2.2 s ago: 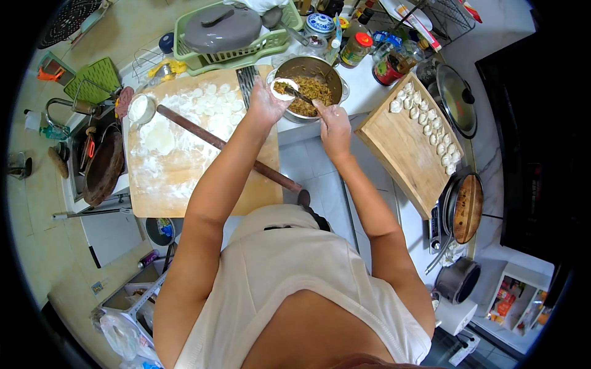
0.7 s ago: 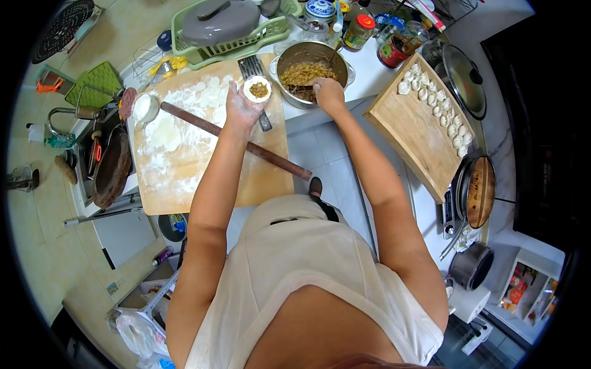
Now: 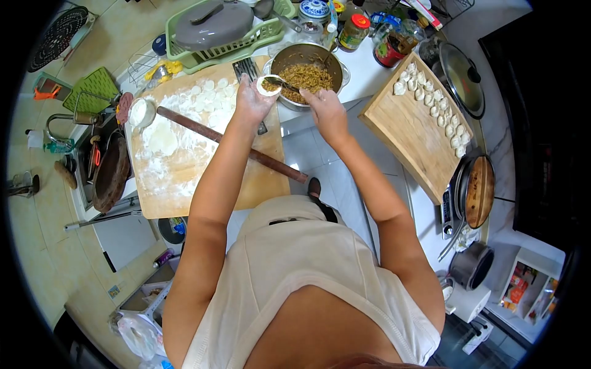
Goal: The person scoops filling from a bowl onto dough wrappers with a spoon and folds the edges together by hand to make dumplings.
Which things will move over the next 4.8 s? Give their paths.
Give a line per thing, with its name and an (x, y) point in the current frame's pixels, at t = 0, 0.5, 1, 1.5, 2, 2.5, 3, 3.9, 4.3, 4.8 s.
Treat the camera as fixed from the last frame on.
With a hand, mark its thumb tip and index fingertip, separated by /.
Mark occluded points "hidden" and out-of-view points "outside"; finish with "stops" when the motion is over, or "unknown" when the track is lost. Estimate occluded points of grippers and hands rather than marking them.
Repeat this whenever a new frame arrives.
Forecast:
metal spoon: (289, 88) (319, 94) stops
round dumpling wrapper: (269, 85) (270, 84) (299, 97) (314, 104) (321, 114) (333, 123) (346, 124) (346, 134) (353, 150) hidden
left hand: (243, 76)/(269, 73) (244, 74)/(271, 71) (278, 81)/(298, 78) (300, 92)/(319, 92) (303, 98)/(325, 98) (351, 129)/(343, 88) (339, 110)/(346, 96) (336, 117)/(354, 105) (360, 151)/(371, 118) (335, 158)/(339, 123)
right hand: (314, 103)/(306, 93) (329, 98)/(328, 92) (310, 115)/(308, 107) (327, 105)/(332, 102) (333, 109)/(336, 103) (349, 118)/(353, 113) (356, 120)/(360, 102) (354, 141)/(344, 109) (353, 152)/(351, 135) (322, 160)/(318, 142)

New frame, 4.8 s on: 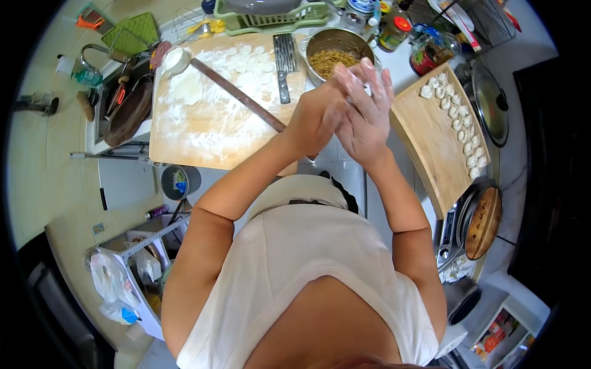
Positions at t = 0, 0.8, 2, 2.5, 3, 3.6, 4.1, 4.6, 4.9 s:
metal spoon: (352, 79) (352, 79) (352, 79) (352, 79) (353, 81) (338, 70) (327, 63) (339, 70) (326, 74)
round dumpling wrapper: hidden hidden (399, 88) (436, 103) stops
round dumpling wrapper: hidden hidden (188, 93) (213, 62) (262, 57) (270, 69) (266, 71) (269, 72) (271, 74)
left hand: (345, 105)/(356, 79) (212, 95)/(234, 92) (187, 89)/(185, 91) (203, 62)/(206, 58) (250, 50)/(258, 45) (263, 59)/(271, 55) (255, 59)/(266, 56) (257, 61)/(268, 58) (259, 61)/(270, 59)
right hand: (333, 110)/(333, 91) (235, 109)/(232, 105) (404, 91)/(407, 93) (442, 102)/(440, 106) (371, 88)/(376, 79) (349, 62)/(349, 63) (338, 64)/(337, 65) (349, 69)/(347, 71) (336, 70)/(335, 72)

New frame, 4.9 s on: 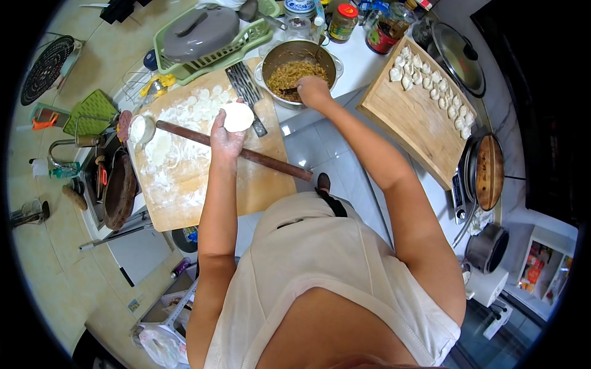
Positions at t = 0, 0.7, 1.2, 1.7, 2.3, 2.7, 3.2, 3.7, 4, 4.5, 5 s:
metal spoon: (290, 89) (300, 79) (291, 89) (289, 96) (284, 96) (278, 100) (300, 82) (282, 86) (281, 83) (289, 88) (288, 92)
round dumpling wrapper: (237, 117) (243, 105) (271, 89) (264, 90) (257, 91) (258, 93) (251, 100) (245, 106) (246, 105) (247, 106) (256, 102)
left hand: (221, 110)/(231, 102) (225, 98)/(235, 90) (239, 81)/(270, 71) (232, 82)/(262, 74) (224, 88)/(256, 76) (224, 90)/(252, 77) (223, 96)/(246, 84) (218, 102)/(239, 92) (218, 102)/(240, 92) (221, 103)/(243, 92) (231, 96)/(253, 87)
right hand: (300, 86)/(299, 88) (319, 82)/(314, 82) (322, 106)/(312, 92) (327, 116)/(314, 103) (313, 109)/(305, 104) (311, 110)/(303, 100) (316, 86)/(316, 83) (295, 82)/(296, 85) (295, 82)/(295, 82) (306, 89)/(301, 88) (314, 98)/(308, 91)

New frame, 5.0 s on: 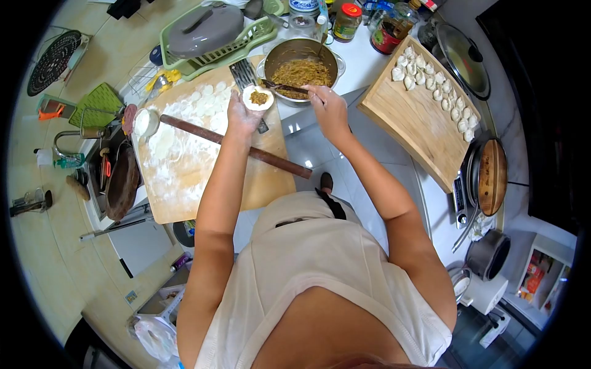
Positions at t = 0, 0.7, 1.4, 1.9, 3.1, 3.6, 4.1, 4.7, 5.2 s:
metal spoon: (286, 88) (311, 85) (329, 91) stops
round dumpling wrapper: (258, 98) (256, 94) (268, 103) (272, 106) (272, 109) (272, 121) (273, 133) (247, 131) (235, 130)
left hand: (232, 92)/(255, 84) (228, 87)/(252, 79) (246, 83)/(276, 86) (248, 84)/(280, 87) (267, 106)/(270, 85) (247, 105)/(272, 76) (271, 133)/(282, 94) (247, 107)/(256, 76) (209, 122)/(230, 104)
right hand: (313, 94)/(307, 87) (323, 94)/(317, 84) (284, 113)/(281, 106) (283, 102)/(285, 95) (281, 109)/(285, 90) (272, 133)/(268, 91) (273, 137)/(270, 115) (264, 122)/(251, 106) (241, 136)/(230, 113)

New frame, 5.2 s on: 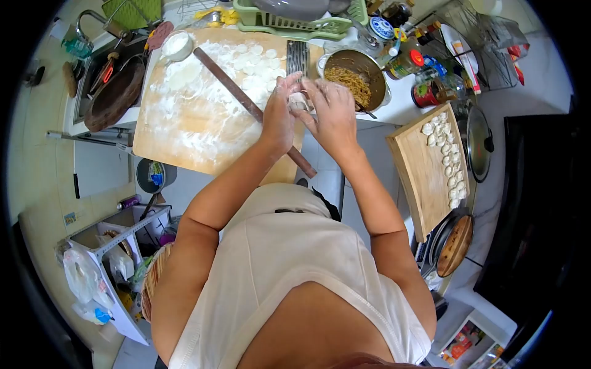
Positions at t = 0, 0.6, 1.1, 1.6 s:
round dumpling wrapper: (298, 101) hidden hidden (336, 92)
left hand: (278, 79)/(301, 76) (237, 96)/(252, 95) (166, 83)/(167, 86) (169, 79)/(168, 85)
right hand: (302, 110)/(307, 85) (250, 120)/(244, 112) (223, 96)/(222, 96) (344, 101)/(345, 99)

